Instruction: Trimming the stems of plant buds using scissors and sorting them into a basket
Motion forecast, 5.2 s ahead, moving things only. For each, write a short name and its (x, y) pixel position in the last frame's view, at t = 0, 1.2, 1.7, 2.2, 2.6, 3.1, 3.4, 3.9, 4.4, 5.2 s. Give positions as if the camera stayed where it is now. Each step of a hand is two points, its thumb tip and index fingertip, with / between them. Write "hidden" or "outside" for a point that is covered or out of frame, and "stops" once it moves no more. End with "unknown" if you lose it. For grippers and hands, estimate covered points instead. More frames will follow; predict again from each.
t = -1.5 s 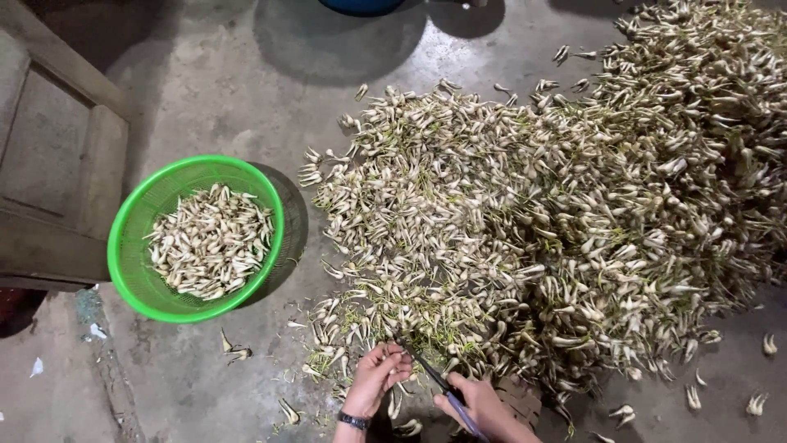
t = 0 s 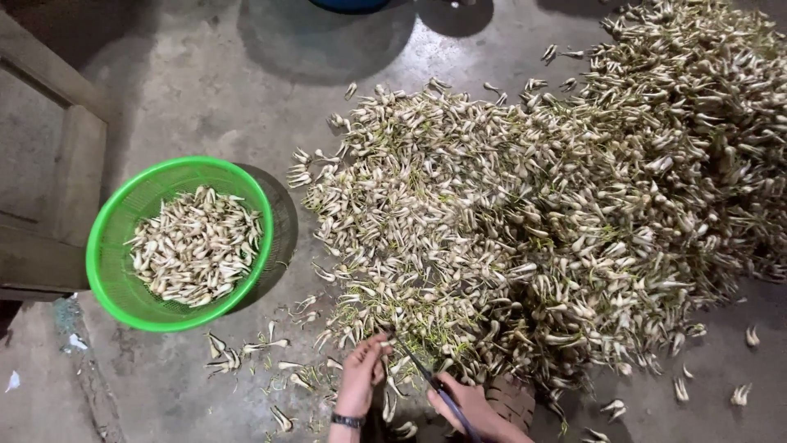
white bulb cluster: hidden hidden (333, 330) (378, 357) (380, 363) hidden hidden hidden hidden hidden
white bulb with stem: hidden hidden hidden hidden hidden (332, 325) (366, 338) (379, 346) hidden hidden
white bulb cluster: hidden hidden hidden hidden hidden hidden hidden hidden (187, 357) (371, 361)
left hand: (375, 345)/(382, 334) (351, 335)/(348, 329) (327, 336)/(330, 318) (376, 359)/(381, 349) (384, 368)/(386, 357) (340, 334)/(334, 336) (361, 344)/(364, 341) (372, 355)/(375, 350) (201, 345)/(190, 351) (367, 373)/(374, 351)

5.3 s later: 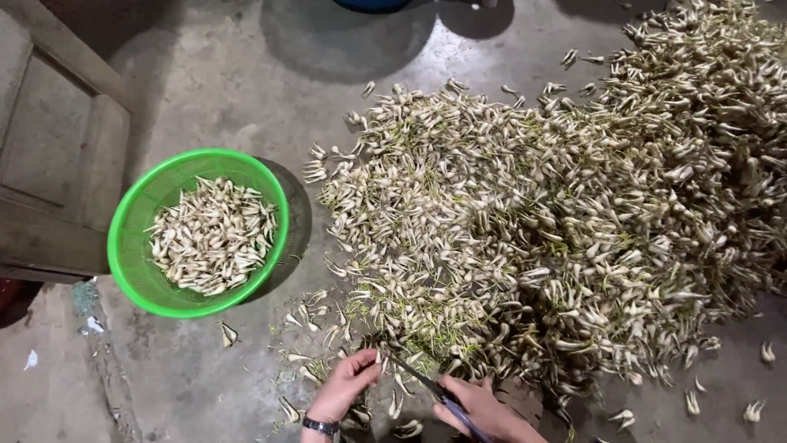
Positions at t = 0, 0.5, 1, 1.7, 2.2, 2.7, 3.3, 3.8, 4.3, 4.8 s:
purple-handled scissors: (437, 389) (442, 394) (444, 381) (431, 377) (430, 382) (446, 372) (442, 384) (436, 386) (441, 387) (450, 386)
white bulb with stem: hidden hidden (290, 304) (376, 349) (379, 357) hidden hidden hidden hidden hidden
white bulb cluster: (229, 333) (229, 333) (229, 333) (229, 333) (229, 333) (214, 337) (290, 339) (373, 361) (376, 359) hidden
left hand: (379, 372)/(385, 354) (381, 380)/(389, 371) (291, 318)/(297, 306) (378, 350)/(380, 337) (385, 361)/(390, 351) (233, 331)/(212, 344) (301, 345)/(301, 336) (389, 376)/(390, 364) (385, 368)/(386, 357) (325, 320)/(332, 323)
right hand: (436, 408)/(442, 398) (429, 410)/(446, 404) (437, 397)/(447, 394) (421, 388)/(434, 387) (418, 394)/(434, 390) (440, 385)/(446, 376) (428, 391)/(436, 392) (426, 406)/(441, 384) (433, 402)/(446, 390) (440, 398)/(455, 399)

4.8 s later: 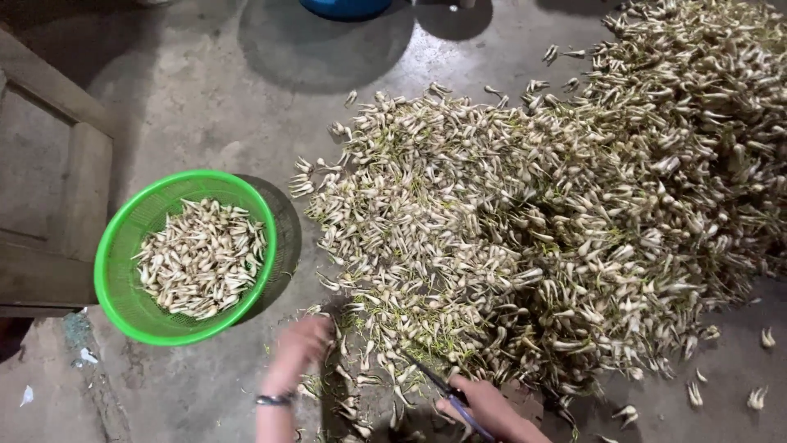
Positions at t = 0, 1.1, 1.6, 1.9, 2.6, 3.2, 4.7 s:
purple-handled scissors: (448, 390) (459, 396) (466, 394) (472, 389) (461, 392) (459, 391) (451, 403)
white bulb cluster: hidden hidden hidden (383, 322) (399, 364) (390, 353) hidden
left hand: (316, 332)/(323, 335) (413, 368)/(413, 369) (406, 355)/(411, 354) (395, 336)/(388, 329) (409, 371)/(409, 358) (393, 353)/(400, 345) (397, 385)/(403, 377)
right hand: (438, 403)/(454, 402) (450, 411)/(465, 402) (453, 400)/(470, 403) (458, 397)/(476, 402) (451, 403)/(471, 404) (449, 402)/(467, 402) (439, 415)/(458, 412)

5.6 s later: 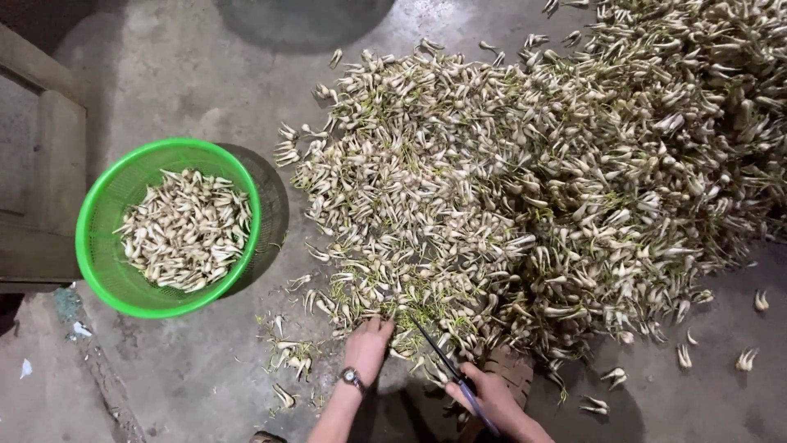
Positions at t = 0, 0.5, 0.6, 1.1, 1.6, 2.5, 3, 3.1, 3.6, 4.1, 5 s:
white bulb cluster: (380, 320) (373, 346) (383, 350) (398, 359) hidden hidden hidden hidden hidden hidden hidden
white bulb cluster: hidden hidden hidden hidden hidden (383, 332) (394, 355) (396, 357) hidden hidden hidden
white bulb cluster: hidden hidden hidden hidden hidden hidden hidden hidden (354, 332) (389, 354) hidden
left hand: (381, 340)/(386, 326) (393, 344)/(387, 340) (400, 353)/(399, 343) (411, 365)/(410, 357) (385, 336)/(384, 320) (385, 343)/(381, 338) (407, 358)/(407, 349) (408, 361)/(405, 351) (354, 339)/(348, 328) (401, 366)/(396, 348) (175, 317)/(149, 309)
right hand: (449, 390)/(461, 387) (445, 395)/(455, 391) (442, 395)/(453, 387) (440, 400)/(457, 386) (447, 388)/(462, 386) (455, 391)/(465, 386) (444, 396)/(463, 389) (443, 395)/(460, 387) (444, 391)/(462, 389) (440, 396)/(454, 388) (451, 378)/(460, 366)

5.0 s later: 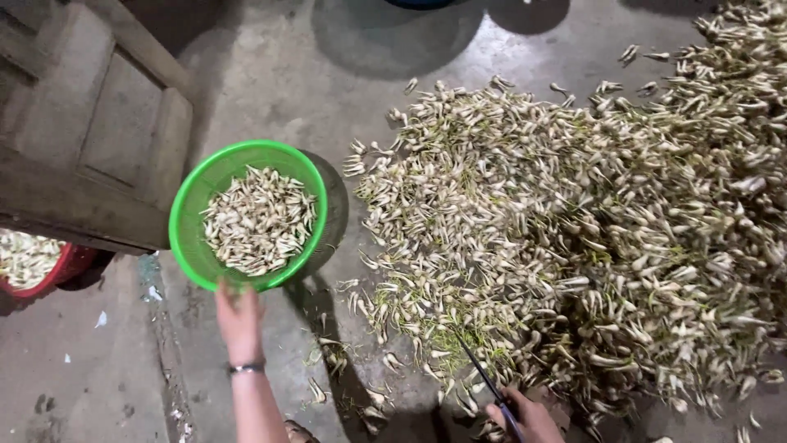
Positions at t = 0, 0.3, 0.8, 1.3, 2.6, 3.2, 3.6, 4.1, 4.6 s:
purple-handled scissors: (497, 395) (498, 396) (483, 394) (477, 402) (480, 401) (470, 401) (471, 399) (473, 402) (481, 400)
white bulb with stem: hidden hidden hidden (329, 322) (330, 324) (414, 363) hidden hidden hidden
white bulb with stem: hidden hidden hidden (334, 342) (334, 342) (334, 342) (337, 344) (424, 368) hidden
left hand: (248, 297)/(227, 286) (362, 372)/(353, 355) (358, 315)/(353, 307) (424, 363)/(429, 350) (340, 329)/(337, 317) (415, 369)/(420, 360) (339, 349)/(334, 342) (423, 379)/(433, 371) (350, 320)/(354, 305)
right hand: (490, 409)/(499, 399) (492, 405)/(495, 408) (477, 412)/(483, 407) (471, 418)/(481, 408) (470, 408)/(480, 409) (462, 413)/(475, 411) (464, 413)/(475, 408) (461, 415)/(477, 409) (469, 403)/(484, 406)

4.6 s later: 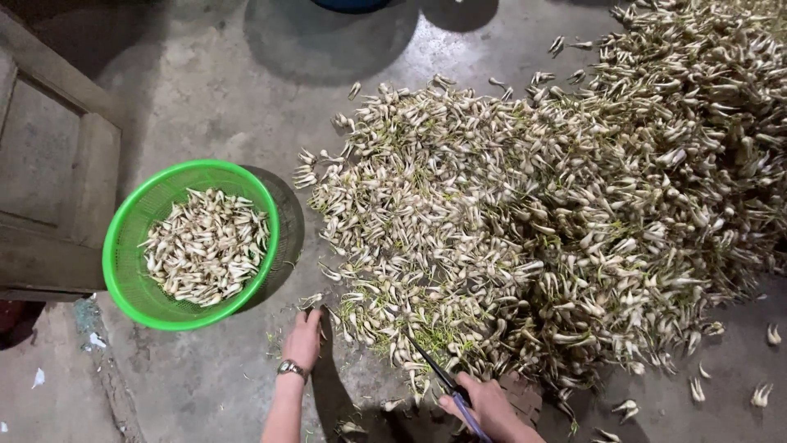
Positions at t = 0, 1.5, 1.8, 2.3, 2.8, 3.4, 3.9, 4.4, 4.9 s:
purple-handled scissors: (453, 389) (466, 372) (466, 408) (448, 404) (450, 403) (455, 407) (466, 398) (453, 401) (452, 403)
white bulb with stem: hidden (342, 410) (361, 366) (391, 384) hidden hidden hidden hidden hidden
white bulb with stem: (391, 405) (391, 405) (391, 405) (383, 400) (376, 395) (412, 380) hidden hidden hidden
white bulb cluster: hidden hidden hidden hidden hidden hidden (383, 354) (394, 373) (396, 376)
left hand: (316, 330)/(319, 314) (336, 429)/(341, 401) (365, 377)/(363, 371) (392, 390)/(395, 389) (376, 412)/(369, 396) (400, 395)/(411, 388) (389, 368)/(386, 355) (403, 382)/(396, 363) (403, 384)/(395, 369)
right hand: (441, 394)/(456, 395) (456, 378)/(465, 372) (447, 405)/(453, 398) (436, 421)/(455, 408) (442, 418)/(458, 410) (446, 420)/(458, 406) (456, 410)/(471, 411) (445, 417)/(462, 405) (443, 419)/(462, 408)

